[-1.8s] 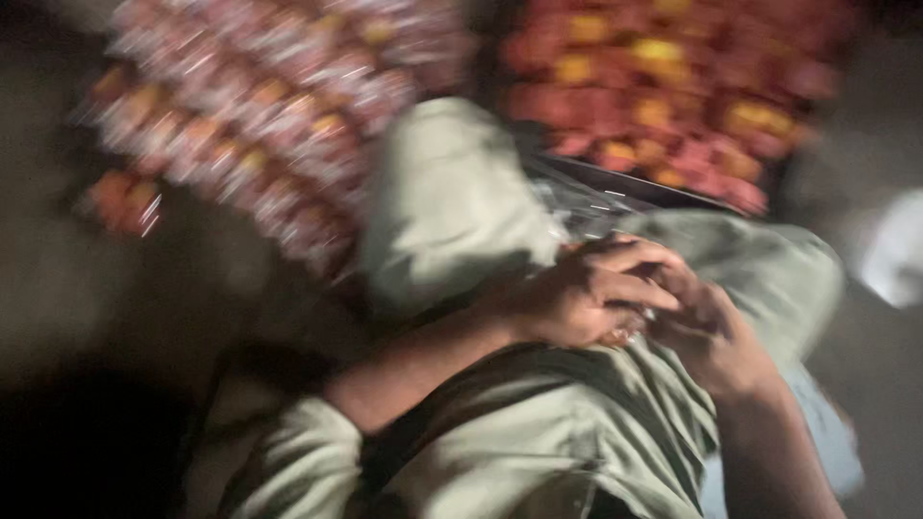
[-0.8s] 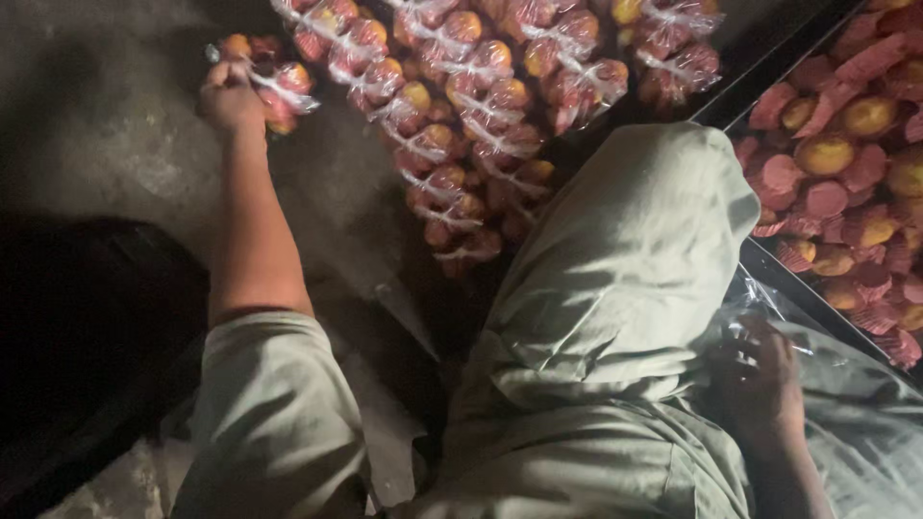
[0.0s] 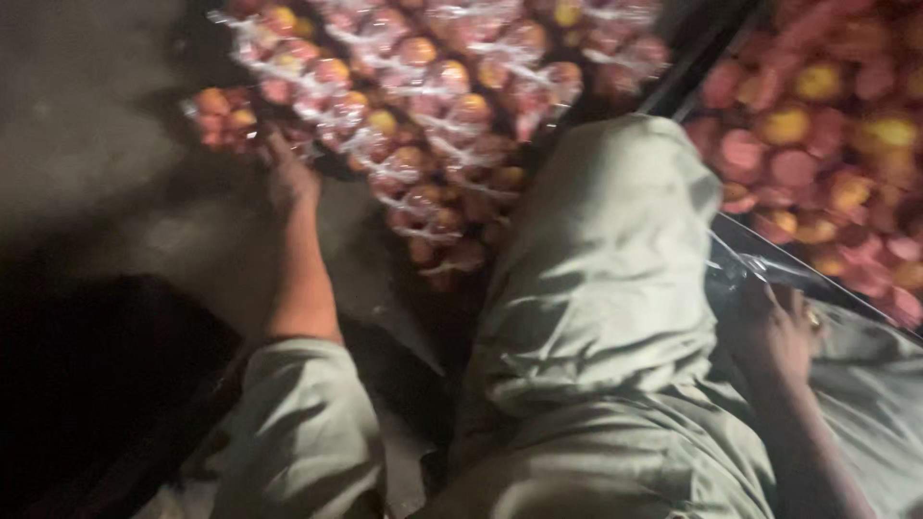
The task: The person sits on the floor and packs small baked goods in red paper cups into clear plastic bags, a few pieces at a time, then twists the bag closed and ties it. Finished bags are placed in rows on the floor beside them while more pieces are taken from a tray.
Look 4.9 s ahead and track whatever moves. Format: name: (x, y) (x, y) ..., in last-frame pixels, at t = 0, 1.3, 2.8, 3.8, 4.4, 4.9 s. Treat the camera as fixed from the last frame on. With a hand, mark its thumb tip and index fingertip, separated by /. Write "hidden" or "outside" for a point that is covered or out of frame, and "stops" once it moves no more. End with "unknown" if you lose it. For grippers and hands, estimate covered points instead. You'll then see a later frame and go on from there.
clear bag of cupcakes: (288, 141) (249, 128) stops
clear bag of cupcakes: (750, 274) (762, 303) (742, 289) (827, 100) (837, 60) (862, 145)
handful of cupcakes in red cups: hidden hidden hidden hidden (826, 189) (837, 236)
left hand: (313, 152)/(276, 122) (752, 283)/(764, 271) (718, 247)/(698, 245) (773, 150)/(801, 106) (750, 136)/(787, 88) (800, 228)/(818, 199)
right hand: (731, 307)/(749, 283) (779, 329)/(816, 312) (764, 328)/(776, 335) (863, 261)/outside (789, 201)/(855, 171) (843, 252)/(906, 222)

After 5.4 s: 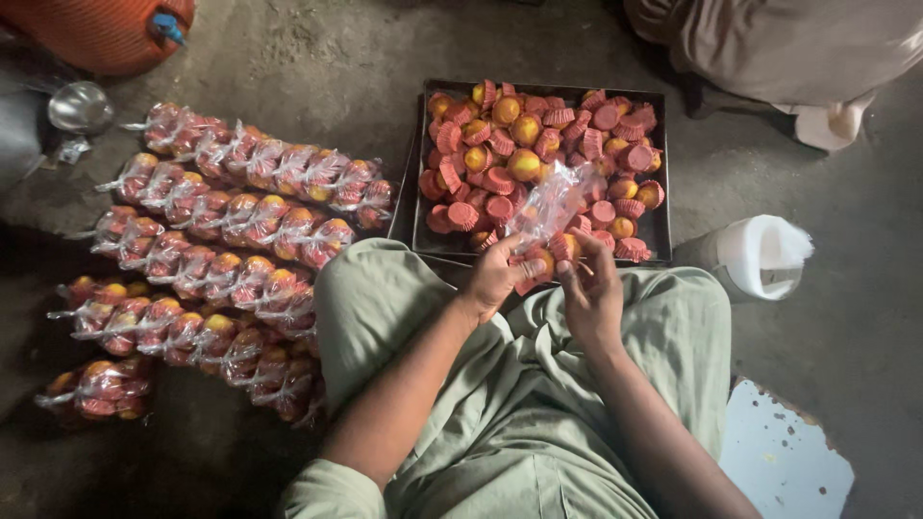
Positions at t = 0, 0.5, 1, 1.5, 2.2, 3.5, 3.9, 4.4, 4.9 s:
clear bag of cupcakes: (552, 205) (521, 238) (569, 330) (516, 239) (414, 156) (500, 203) (575, 287) (643, 331) (645, 326)
handful of cupcakes in red cups: (549, 258) (600, 261) (558, 251) (516, 242) (417, 157) (503, 211) hidden hidden hidden
handful of cupcakes in red cups: hidden hidden hidden hidden (511, 175) (606, 213) (576, 277) hidden hidden
left hand: (542, 262)/(547, 239) (499, 236)/(503, 232) (568, 293)/(592, 275) (512, 236)/(520, 210) (396, 179)/(391, 141) (477, 210)/(493, 177) (561, 270)/(593, 243) (754, 392)/(753, 389) (753, 402)/(773, 378)
right hand: (560, 261)/(575, 232) (574, 282)/(624, 240) (560, 314)/(542, 296) (567, 261)/(539, 238) (504, 187)/(507, 166) (591, 235)/(637, 195) (584, 298)/(578, 262) (641, 367)/(641, 331) (684, 442)/(681, 412)

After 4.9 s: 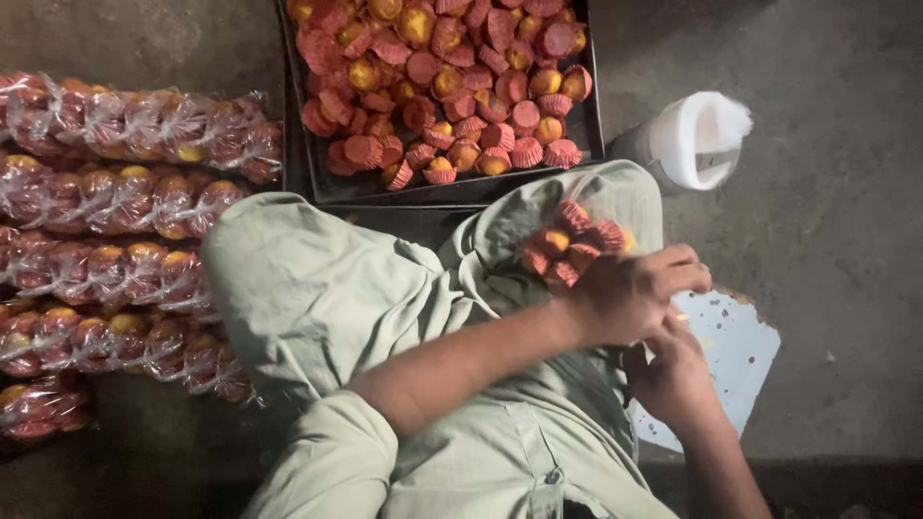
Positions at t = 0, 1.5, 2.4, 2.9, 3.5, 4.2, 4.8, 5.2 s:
clear bag of cupcakes: (577, 245) (547, 246) (581, 266) (162, 338) (67, 408) hidden hidden (60, 415)
clear bag of cupcakes: hidden hidden hidden hidden hidden hidden (723, 166) (363, 160)
spare clear plastic bags: hidden hidden hidden hidden hidden hidden (733, 174) (496, 230)
left hand: (682, 314)/(700, 288) (591, 291)/(588, 267) (593, 300)/(620, 283) (97, 365)/(140, 328) (25, 409)/(48, 408) (241, 258)/(211, 231) (378, 242)/(376, 215) (333, 158)/(330, 158)
right hand: (624, 351)/(620, 323) (579, 287)/(584, 248) (615, 314)/(595, 294) (549, 238)/(535, 199) (529, 271)/(519, 229) (705, 160)/(706, 152) (707, 176)/(687, 189) (525, 233)/(531, 230)

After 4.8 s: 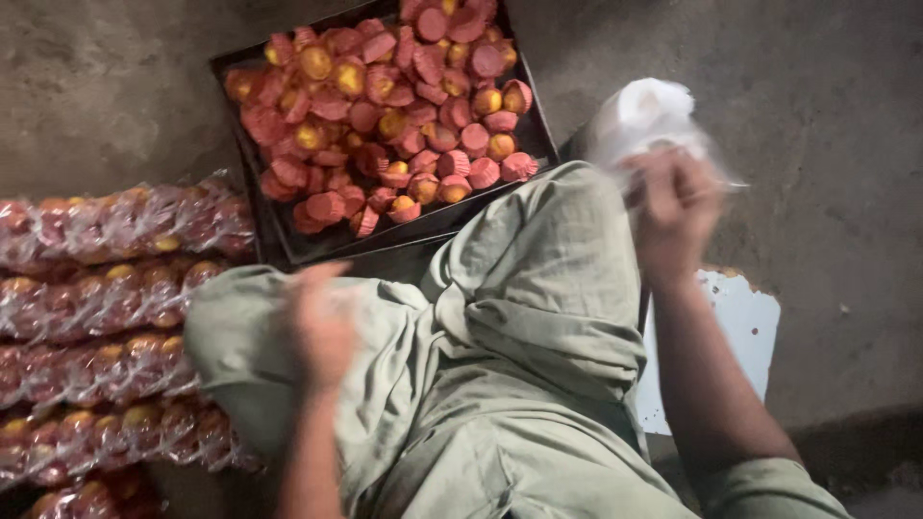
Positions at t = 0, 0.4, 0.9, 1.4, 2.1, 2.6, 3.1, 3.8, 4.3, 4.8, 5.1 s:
clear bag of cupcakes: (666, 156) (326, 217) (335, 241) (410, 288) (390, 215) (366, 208) (381, 206) (433, 263) (279, 137) (341, 131) (309, 121)
spare clear plastic bags: (678, 161) (472, 254) (422, 277) (464, 260) (474, 265) (411, 281) (429, 260) stops
left hand: (352, 295)/(344, 270) (297, 222)/(294, 222) (285, 207)/(301, 203) (416, 268)/(430, 255) (328, 211)/(339, 229) (311, 227)/(310, 232) (362, 213)/(349, 225) (425, 240)/(420, 217) (291, 190)/(265, 168) (370, 203)/(341, 181) (344, 188)/(322, 146)
right hand: (654, 168)/(638, 185) (499, 252)/(505, 248) (405, 285)/(413, 267) (444, 233)/(442, 235) (466, 199)/(478, 198) (408, 270)/(413, 253) (474, 225)/(476, 219) (465, 253)/(451, 238) (407, 194)/(399, 166) (378, 188)/(361, 160) (389, 162)/(404, 120)

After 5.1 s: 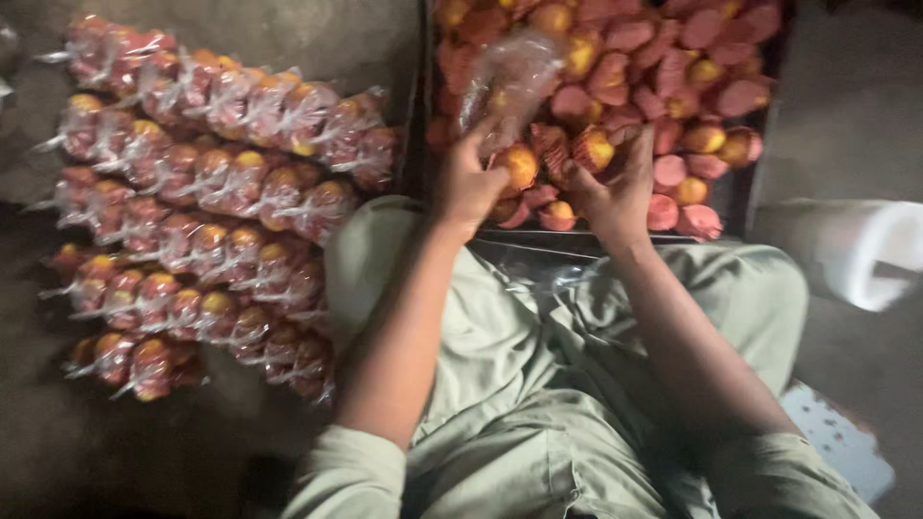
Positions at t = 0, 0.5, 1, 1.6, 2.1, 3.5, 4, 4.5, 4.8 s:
clear bag of cupcakes: (509, 84) (536, 139) (503, 131) (527, 117) (559, 122) (543, 229) (591, 302) (606, 292) (530, 226)
handful of cupcakes in red cups: (555, 156) (575, 203) (583, 196) (584, 193) (593, 195) (686, 289) (608, 306) (563, 266) (528, 235)
left hand: (509, 169)/(508, 115) (559, 206)/(562, 172) (529, 192)/(538, 165) (524, 185)/(542, 164) (547, 196)/(574, 162) (514, 219)/(515, 213) (609, 271)/(635, 250) (619, 286)/(646, 279) (488, 206)/(512, 177)
right hand: (575, 166)/(618, 130) (580, 209)/(610, 197) (600, 198)/(647, 189) (614, 195)/(635, 186) (614, 201)/(647, 184) (642, 307)/(728, 269) (605, 274)/(600, 264) (581, 285)/(573, 266) (601, 246)/(583, 219)

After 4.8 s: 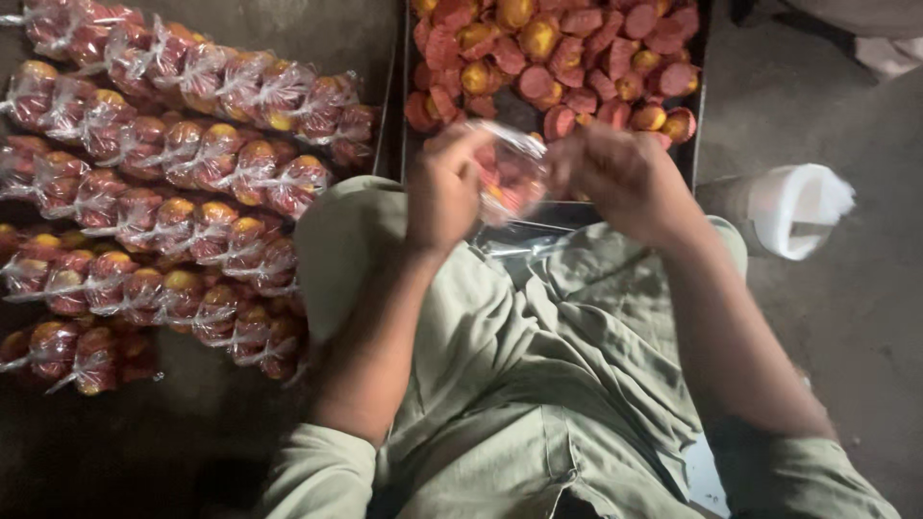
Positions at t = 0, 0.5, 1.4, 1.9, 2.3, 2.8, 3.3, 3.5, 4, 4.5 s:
clear bag of cupcakes: (508, 176) (413, 80) (383, 79) (374, 79) (378, 78) (443, 108) (566, 209) (598, 239) (656, 294) (653, 283)
handful of cupcakes in red cups: (506, 185) (411, 88) (383, 91) (372, 89) (375, 86) (437, 113) hidden hidden hidden hidden
handful of cupcakes in red cups: hidden (523, 154) (449, 149) (444, 145) (447, 155) (541, 152) (570, 204) hidden hidden hidden
left hand: (469, 159)/(492, 129) (372, 101)/(366, 44) (348, 102)/(329, 43) (348, 108)/(328, 50) (349, 107)/(326, 46) (402, 117)/(409, 66) (553, 203)/(592, 167) (594, 223)/(635, 193) (761, 384)/(775, 384) (761, 376)/(765, 366)
right hand: (572, 190)/(555, 168) (526, 174)/(524, 145) (446, 170)/(453, 124) (432, 154)/(452, 118) (425, 166)/(436, 137) (514, 174)/(554, 120) (567, 241)/(560, 210) (596, 242)/(591, 237) (710, 320)/(715, 343) (670, 412)/(673, 383)

